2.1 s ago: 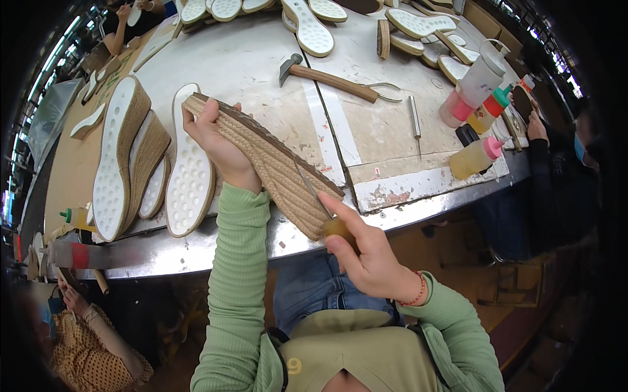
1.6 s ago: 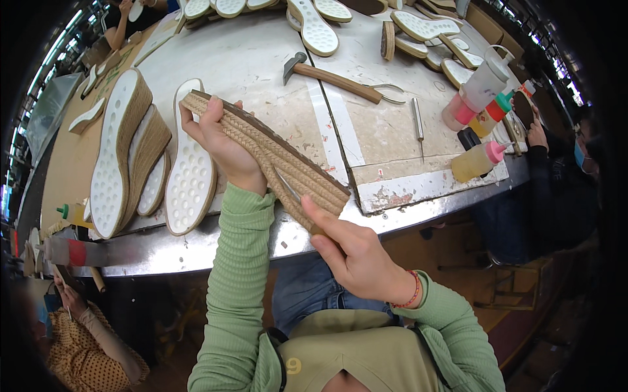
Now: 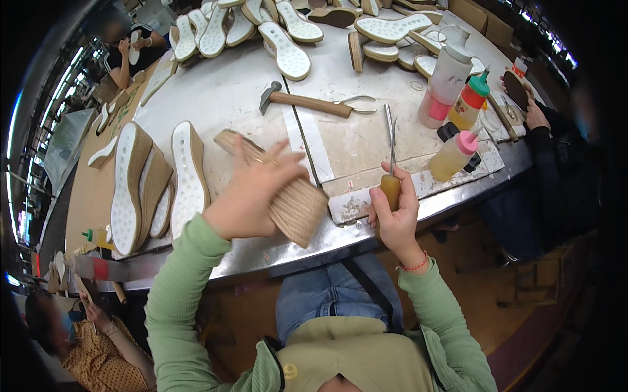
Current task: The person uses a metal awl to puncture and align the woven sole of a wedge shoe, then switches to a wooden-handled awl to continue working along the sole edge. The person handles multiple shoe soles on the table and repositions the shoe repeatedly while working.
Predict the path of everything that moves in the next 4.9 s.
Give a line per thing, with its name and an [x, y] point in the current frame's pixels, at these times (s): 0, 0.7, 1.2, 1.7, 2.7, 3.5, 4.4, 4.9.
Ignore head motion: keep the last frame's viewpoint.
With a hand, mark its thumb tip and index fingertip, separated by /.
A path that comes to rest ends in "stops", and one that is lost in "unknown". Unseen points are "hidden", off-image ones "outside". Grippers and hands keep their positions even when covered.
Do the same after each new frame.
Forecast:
jute-wrapped wedge sole: [283, 194] [231, 146] [232, 157] [235, 157] [235, 155] [222, 162] [220, 158] [211, 161]
wooden-handled awl: [391, 176] [369, 190] [310, 248] [314, 240] [318, 244] [314, 257] [320, 261] [308, 256]
left hand: [279, 202]/[309, 166] [175, 132]/[236, 103] [172, 157]/[243, 118] [168, 162]/[226, 112] [166, 169]/[218, 120] [165, 167]/[234, 121] [159, 171]/[215, 115] [157, 180]/[216, 121]
right hand: [373, 190]/[382, 165] [357, 205]/[355, 188] [309, 251]/[302, 259] [305, 258]/[320, 240] [307, 261]/[329, 249] [312, 268]/[308, 263] [311, 276]/[326, 264] [302, 269]/[311, 267]

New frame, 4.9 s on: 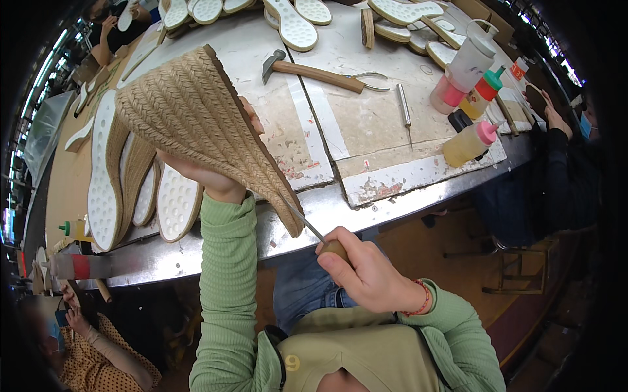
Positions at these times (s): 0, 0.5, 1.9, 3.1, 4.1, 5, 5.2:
jute-wrapped wedge sole: [211, 132] [210, 131] [217, 125] [215, 133] [223, 133] [245, 140] [249, 150]
wooden-handled awl: [326, 243] [334, 245] [350, 229] [326, 225] [336, 219] [369, 142] [372, 131]
left hand: [142, 157]/[220, 84] [143, 164]/[202, 89] [144, 154]/[207, 87] [154, 141]/[230, 87] [156, 144]/[235, 88] [180, 124]/[259, 94] [189, 130]/[265, 103]
right hand: [321, 258]/[327, 255] [328, 264]/[339, 254] [346, 242]/[360, 247] [324, 244]/[322, 231] [334, 244]/[337, 224] [372, 170]/[374, 135] [378, 156]/[379, 124]

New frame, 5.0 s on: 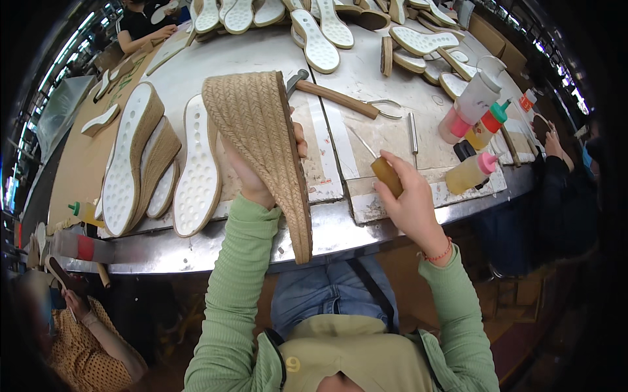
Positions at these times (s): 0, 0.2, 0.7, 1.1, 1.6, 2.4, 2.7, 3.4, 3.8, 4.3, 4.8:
jute-wrapped wedge sole: [267, 147] [270, 157] [268, 177] [269, 185] [260, 191] [259, 198] [257, 200] [262, 208] [266, 208] [261, 209] [280, 224]
wooden-handled awl: [379, 162] [382, 152] [343, 248] [343, 268] [339, 265] [338, 276] [334, 271] [337, 278] [334, 273] [325, 276] [353, 246]
left hand: [209, 124]/[284, 107] [217, 131]/[289, 116] [209, 157]/[277, 138] [197, 176]/[264, 143] [192, 187]/[253, 151] [197, 190]/[272, 157] [198, 191]/[268, 158] [207, 189]/[275, 169] [210, 191]/[276, 170] [208, 195]/[271, 171] [231, 202]/[291, 191]
right hand: [378, 187]/[383, 155] [385, 175]/[389, 146] [355, 267]/[335, 232] [359, 283]/[335, 253] [351, 293]/[336, 252] [349, 297]/[332, 257] [344, 296]/[331, 256] [352, 296]/[332, 264] [343, 297]/[330, 260] [336, 297]/[319, 258] [341, 288]/[345, 232]

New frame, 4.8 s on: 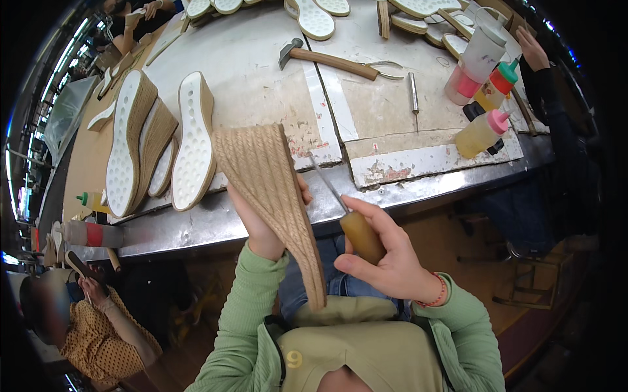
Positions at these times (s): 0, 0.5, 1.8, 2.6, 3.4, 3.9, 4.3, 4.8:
jute-wrapped wedge sole: [275, 196] [299, 230] stops
wooden-handled awl: [350, 216] [336, 233] [340, 270] [339, 268] [344, 274] [338, 262] [344, 264] [337, 264]
left hand: [223, 175]/[286, 161] [273, 235]/[257, 214] [291, 252]/[268, 213] [291, 251]/[268, 216] [291, 249]/[265, 213] [291, 250]/[269, 220] [286, 246]/[265, 212] [287, 244]/[267, 213]
right hand: [337, 262]/[341, 200] [322, 280]/[333, 218] [363, 296]/[338, 265] [356, 293]/[337, 261] [356, 289]/[336, 261] [365, 290]/[345, 260] [358, 287]/[338, 252] [359, 291]/[340, 260]

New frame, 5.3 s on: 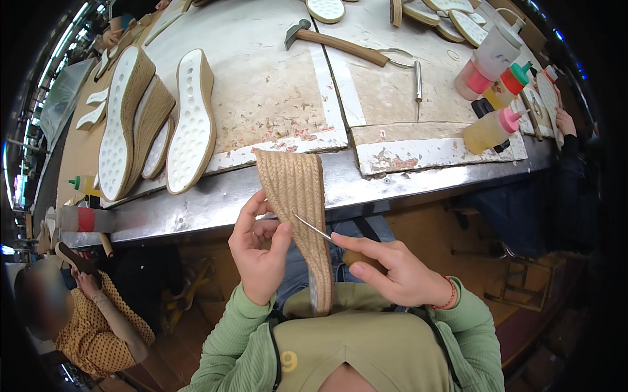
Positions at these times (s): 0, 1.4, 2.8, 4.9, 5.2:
wooden-handled awl: [342, 249] [337, 249] [334, 247] [335, 233] [330, 231]
left hand: [286, 223]/[263, 188] [284, 223]/[269, 191] [284, 224]/[272, 196] [276, 198]/[262, 168] [275, 197]/[264, 169]
right hand: [354, 269]/[336, 231] [349, 276]/[332, 237] [350, 278]/[333, 241] [342, 255]/[324, 219] [338, 250]/[318, 214]

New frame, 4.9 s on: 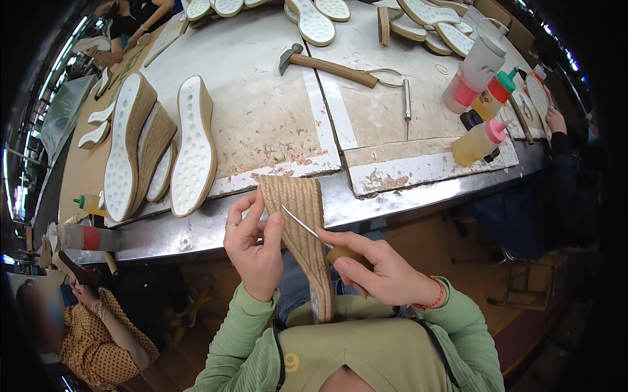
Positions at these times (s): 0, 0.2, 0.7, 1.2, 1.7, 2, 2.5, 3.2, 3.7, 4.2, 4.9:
jute-wrapped wedge sole: [302, 235] [302, 231] [302, 236] [301, 233] [297, 224] [292, 196] [332, 177] [300, 184] [302, 143] [290, 134] [288, 133]
wooden-handled awl: [331, 248] [327, 246] [320, 250] [394, 159] [360, 107] [373, 105] stops
metal-handled awl: [407, 105] [407, 105] [407, 105] [407, 105] [407, 105] [407, 105] [407, 105] [407, 105] [404, 42] [295, 68] [302, 87]
left hand: [275, 217]/[261, 189] [274, 216]/[263, 189] [271, 217]/[265, 193] [268, 242]/[260, 217] [336, 313]/[284, 238] [313, 311]/[276, 216] [259, 210]/[266, 151] [281, 141]/[238, 86] [275, 95]/[260, 63] [253, 117]/[256, 69] [260, 124]/[256, 66]
right hand: [338, 268]/[321, 235] [334, 264]/[315, 230] [324, 275]/[312, 237] [391, 180]/[396, 142] [368, 125]/[363, 103] [359, 114]/[357, 86] [385, 177]/[400, 159] [409, 105]/[421, 92] [395, 65]/[395, 56] [281, 108]/[285, 97] [278, 111]/[283, 100]

